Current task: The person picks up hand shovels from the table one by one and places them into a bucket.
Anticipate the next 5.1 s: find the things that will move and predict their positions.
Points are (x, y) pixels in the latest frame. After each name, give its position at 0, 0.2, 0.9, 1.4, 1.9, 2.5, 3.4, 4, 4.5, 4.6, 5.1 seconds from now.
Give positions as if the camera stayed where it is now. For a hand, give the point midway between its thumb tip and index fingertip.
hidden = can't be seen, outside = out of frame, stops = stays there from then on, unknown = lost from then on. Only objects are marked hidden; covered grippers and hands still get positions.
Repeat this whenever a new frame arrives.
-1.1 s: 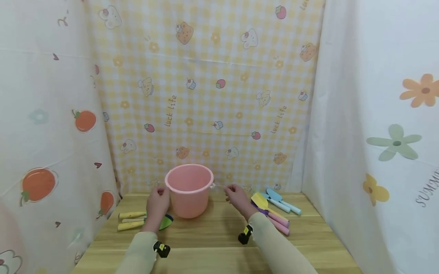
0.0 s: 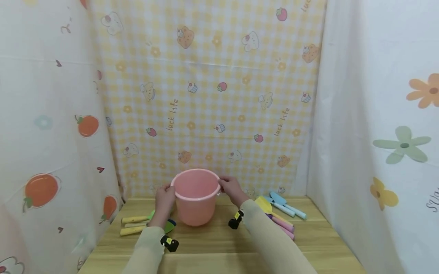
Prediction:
pink plastic bucket: (196, 197) (202, 200) (219, 213) (222, 218) stops
purple square shovel with pink handle: (283, 229) (283, 229) (283, 229) (283, 229) (283, 229) (283, 229) (266, 222) stops
left hand: (169, 187) (174, 187) (193, 195) (196, 199) stops
right hand: (215, 180) (221, 183) (241, 197) (245, 202) (245, 202) (261, 209) (272, 222) (271, 226) stops

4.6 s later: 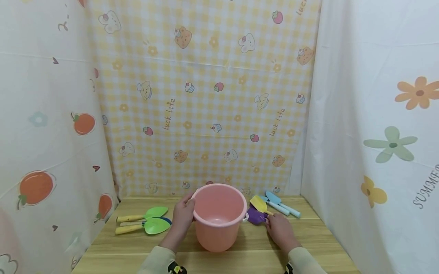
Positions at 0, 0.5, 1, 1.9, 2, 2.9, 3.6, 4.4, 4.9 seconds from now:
purple square shovel with pink handle: (262, 219) (262, 219) (260, 218) (261, 213) (261, 212) (260, 200) (258, 195) (253, 190) (248, 191)
right hand: (266, 226) (266, 227) (264, 225) (262, 218) (263, 217) (263, 208) (261, 203) (256, 198) (251, 198)

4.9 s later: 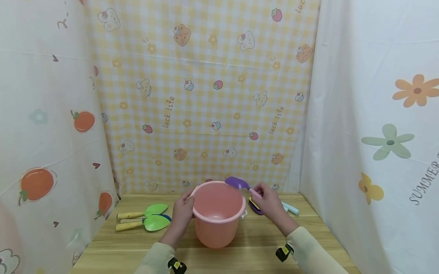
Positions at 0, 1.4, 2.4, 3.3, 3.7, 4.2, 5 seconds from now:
purple square shovel with pink handle: (246, 188) (233, 190) (229, 194) (223, 196) (219, 197) (215, 200) (214, 206)
right hand: (250, 195) (239, 197) (236, 200) (230, 202) (226, 201) (223, 203) (219, 207)

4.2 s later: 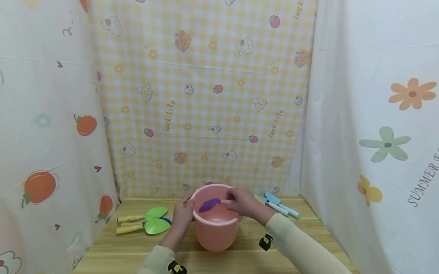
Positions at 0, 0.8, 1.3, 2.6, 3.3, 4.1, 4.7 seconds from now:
purple square shovel with pink handle: (215, 202) (214, 209) (215, 212) (212, 216) (213, 218) (215, 220) (217, 220)
right hand: (223, 206) (219, 209) (217, 214) (213, 217) (213, 219) (215, 221) (218, 221)

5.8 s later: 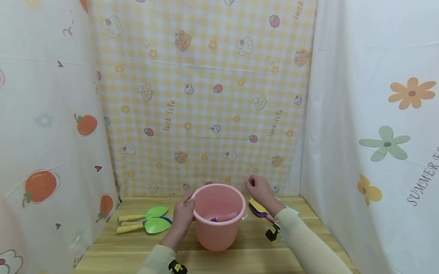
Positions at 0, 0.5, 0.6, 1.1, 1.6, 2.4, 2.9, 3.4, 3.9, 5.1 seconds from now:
right hand: (245, 186) (264, 198) (266, 200) (269, 209) (267, 218) (267, 220) (267, 220) (265, 220) (263, 222) (260, 222)

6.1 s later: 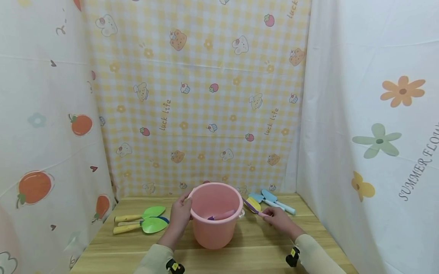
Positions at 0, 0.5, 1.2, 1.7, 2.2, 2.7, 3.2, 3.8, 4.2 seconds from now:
purple pointed shovel with pink handle: (257, 212) (257, 209) (256, 202) (256, 197) (254, 193) (250, 191) (245, 191) (240, 191) (237, 192)
right hand: (259, 217) (258, 214) (260, 209) (260, 204) (259, 200) (256, 198) (252, 198) (247, 198) (244, 198)

